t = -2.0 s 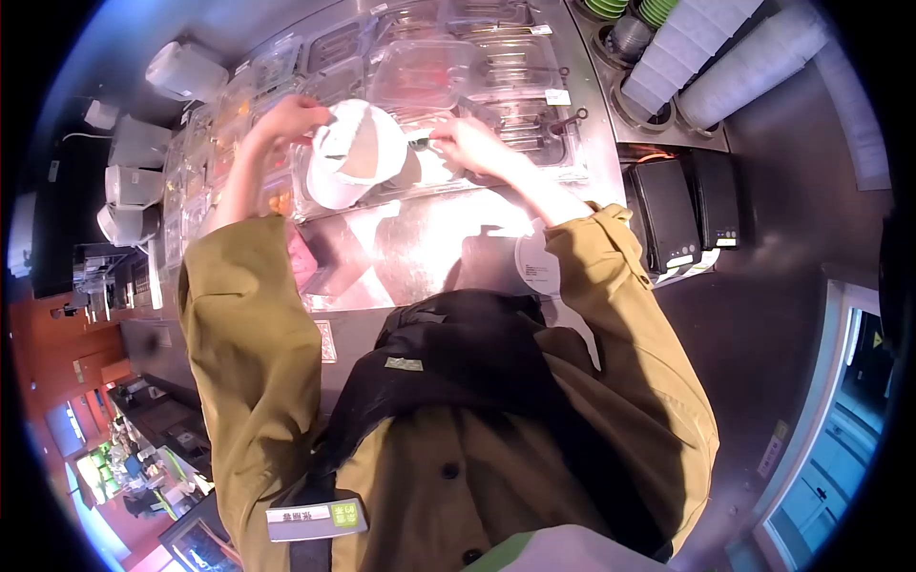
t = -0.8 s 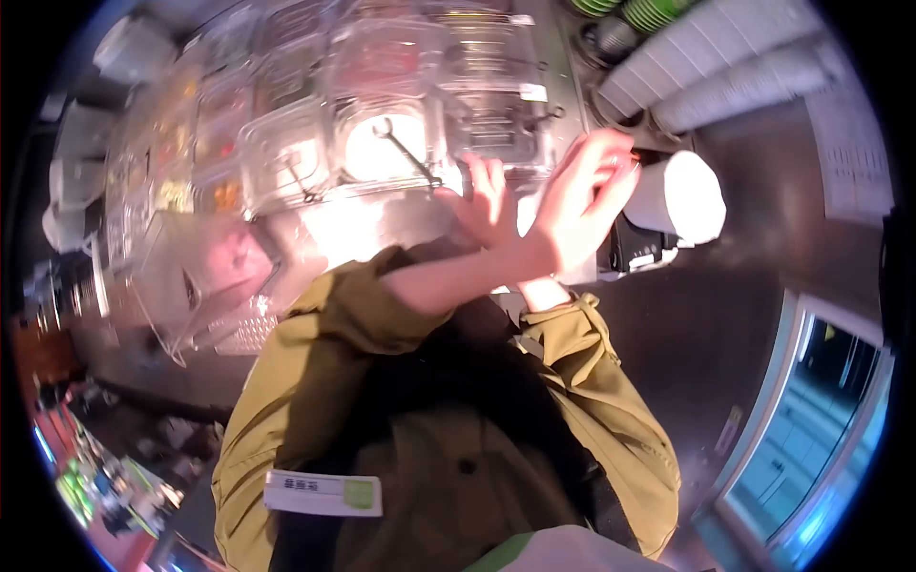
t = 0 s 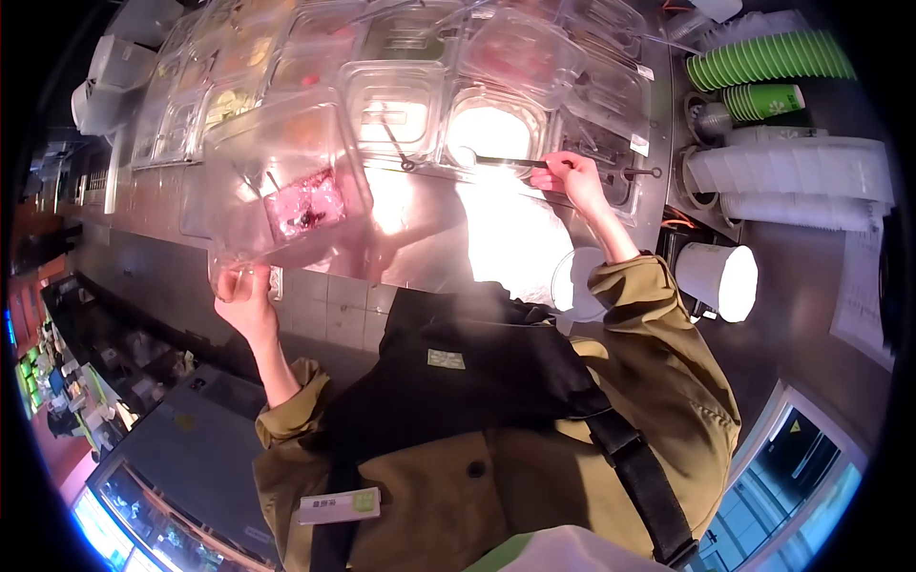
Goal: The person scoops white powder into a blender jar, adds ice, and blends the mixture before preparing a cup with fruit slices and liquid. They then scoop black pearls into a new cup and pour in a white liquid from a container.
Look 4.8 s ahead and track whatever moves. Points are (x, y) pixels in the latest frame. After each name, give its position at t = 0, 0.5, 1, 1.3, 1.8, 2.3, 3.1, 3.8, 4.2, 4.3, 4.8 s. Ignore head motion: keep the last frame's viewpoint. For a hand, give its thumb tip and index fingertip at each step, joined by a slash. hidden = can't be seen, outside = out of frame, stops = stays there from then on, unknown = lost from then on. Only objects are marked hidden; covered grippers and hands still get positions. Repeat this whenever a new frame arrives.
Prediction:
clear blender jar: (286, 183) (405, 157) (383, 160) (372, 157) (405, 153) (383, 153) (383, 163) (92, 346) (63, 329) (56, 311) (39, 258)
long black measuring spoon: (507, 160) (484, 177) (513, 146) (501, 163) (443, 192) (498, 158) (501, 158) hidden hidden hidden hidden
left hand: (265, 257)/(252, 266) (354, 231)/(316, 237) (336, 230)/(295, 244) (328, 228)/(286, 241) (351, 220)/(308, 222) (338, 224)/(294, 233) (330, 229)/(296, 224) (124, 371)/(123, 365) (73, 331)/(78, 335) (63, 314)/(68, 318) (43, 263)/(47, 267)
right hand: (554, 164)/(547, 163) (558, 193)/(543, 185) (558, 164)/(554, 159) (550, 169)/(539, 167) (538, 199)/(522, 190) (540, 166)/(534, 162) (589, 184)/(572, 176) (179, 168)/(175, 137) (120, 236)/(128, 220) (108, 225)/(116, 212) (72, 202)/(76, 196)

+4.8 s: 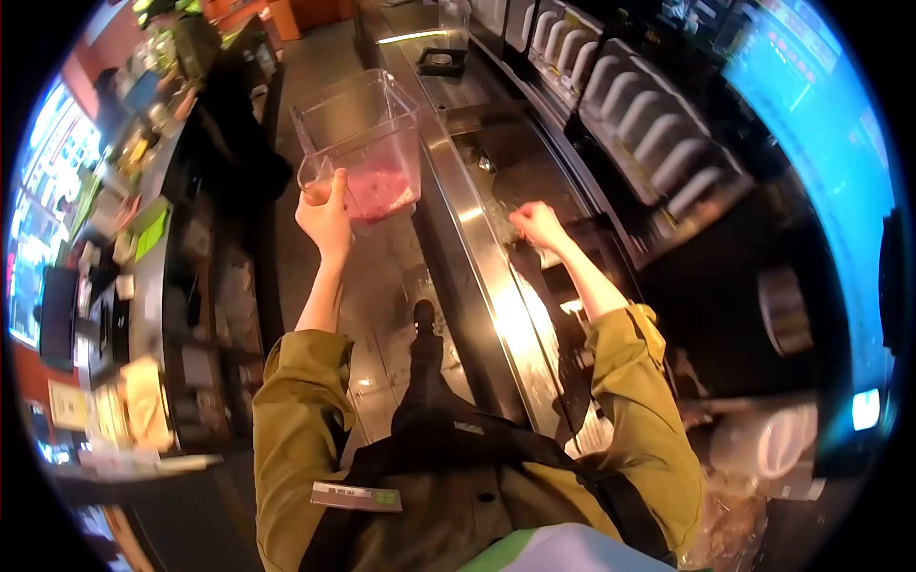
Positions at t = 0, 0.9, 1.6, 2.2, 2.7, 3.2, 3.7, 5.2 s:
clear blender jar: (362, 150) (440, 41) (438, 40) (434, 34) (441, 32) (433, 34) (434, 36) (436, 51)
metal ice scoop: hidden hidden (496, 60) (508, 68) (487, 219) (511, 128) (461, 15) (514, 193)
left hand: (345, 172)/(337, 193) (418, 61)/(403, 49) (426, 54)/(410, 27) (419, 46)/(406, 21) (429, 41)/(413, 18) (421, 38)/(403, 15) (421, 41)/(412, 38) (357, 130)/(359, 136)
right hand: (510, 226)/(519, 230) (515, 190)/(519, 190) (516, 67)/(512, 75) (518, 66)/(532, 75) (513, 221)/(517, 225) (530, 132)/(529, 137) (486, 2)/(494, 8) (526, 196)/(525, 198)

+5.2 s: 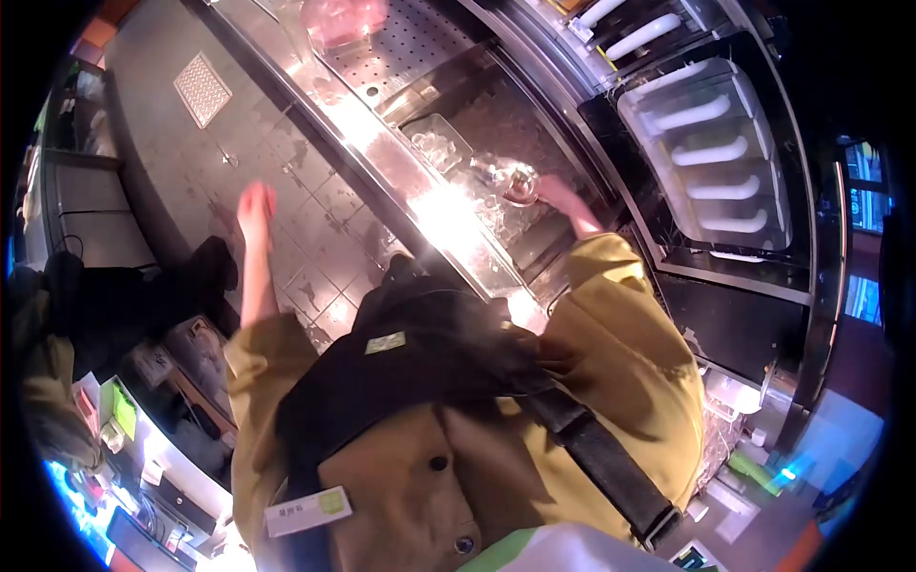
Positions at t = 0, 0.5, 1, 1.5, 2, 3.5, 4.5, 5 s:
clear blender jar: (341, 19) (341, 19) (341, 19) outside (155, 13) hidden hidden hidden
metal ice scoop: (505, 179) (492, 184) outside (440, 136) hidden hidden hidden hidden
left hand: (262, 192)/(266, 192) (285, 360)/(287, 364) (280, 65)/(268, 57) (272, 10)/(264, 2) (127, 56)/(120, 55) unknown
right hand: (525, 185)/(521, 183) (521, 198)/(515, 195) outside (458, 126)/(472, 128) outside unknown

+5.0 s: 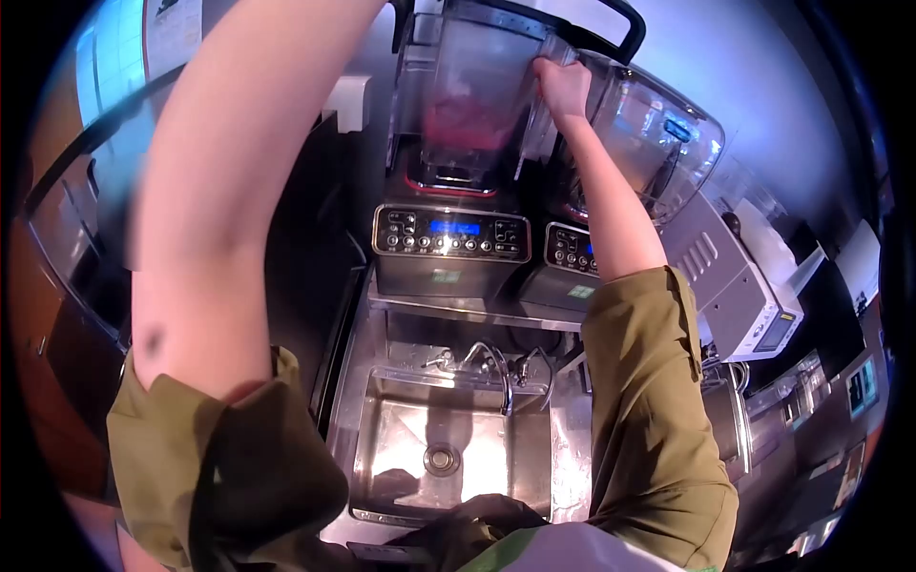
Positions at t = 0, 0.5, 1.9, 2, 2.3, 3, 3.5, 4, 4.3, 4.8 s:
clear shaker cup: (770, 399) (770, 399) (770, 399) (770, 399) (772, 405) (803, 430) (805, 444) (803, 443) (808, 436) (815, 399)
clear shaker lid: (787, 389) (787, 389) (787, 389) (790, 384) (791, 406) (781, 414) (773, 419) stops

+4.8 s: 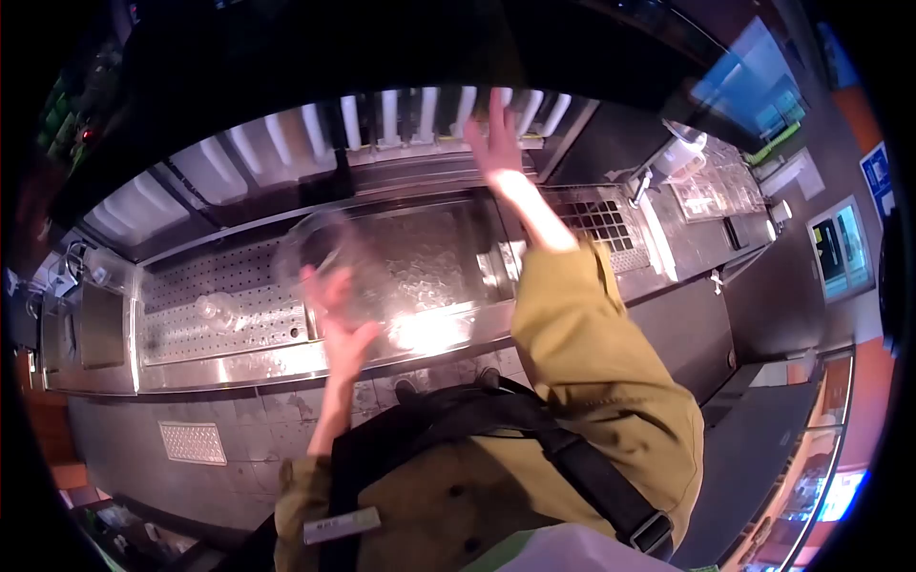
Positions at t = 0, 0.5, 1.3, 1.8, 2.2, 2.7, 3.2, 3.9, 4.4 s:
clear shaker cup: (329, 265) (624, 239) (649, 157) (630, 175) (624, 175) (619, 182) stops
left hand: (377, 325)/(308, 269) (650, 220)/(623, 178) (679, 159)/(662, 124) (660, 177)/(637, 136) (659, 183)/(630, 150) (718, 235)/(719, 237) (770, 288)/(769, 277) (804, 286)/(799, 284) (803, 276)/(800, 273)
right hand: (468, 123)/(496, 95) (671, 283)/(687, 254) (754, 215)/(766, 203) (655, 392)/(654, 396) (661, 372)/(658, 374) (680, 360)/(676, 362) (727, 352)/(724, 354) (765, 304)/(764, 306) (779, 264)/(777, 265)

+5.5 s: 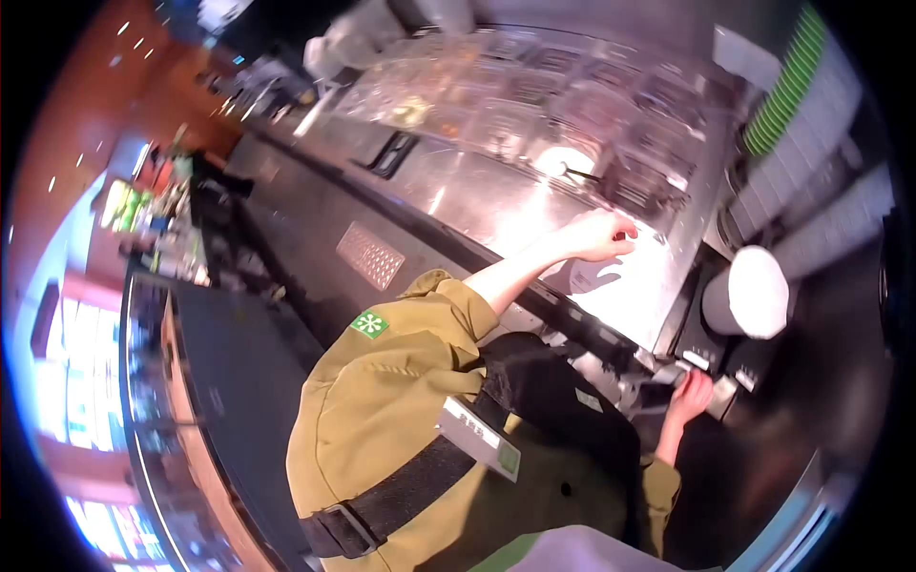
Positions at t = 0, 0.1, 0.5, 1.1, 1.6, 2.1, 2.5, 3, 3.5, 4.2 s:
frosted plastic cup with logo: hidden hidden hidden hidden hidden (484, 193) (477, 253) (414, 327) (465, 336) (518, 220)
white and green label sticker: hidden hidden hidden hidden hidden hidden (675, 379) (450, 370) (456, 370) hidden
left hand: (633, 248)/(629, 236) (624, 242)/(619, 230) (740, 97)/(736, 87) unknown
right hand: (690, 371)/(697, 369) (690, 370)/(696, 369) (696, 390)/(698, 391) (693, 393)/(705, 386) (695, 373)/(701, 373) (687, 374)/(695, 376) (683, 383)/(688, 384) (452, 371)/(488, 337) (464, 368)/(488, 342) (733, 391)/(738, 393)

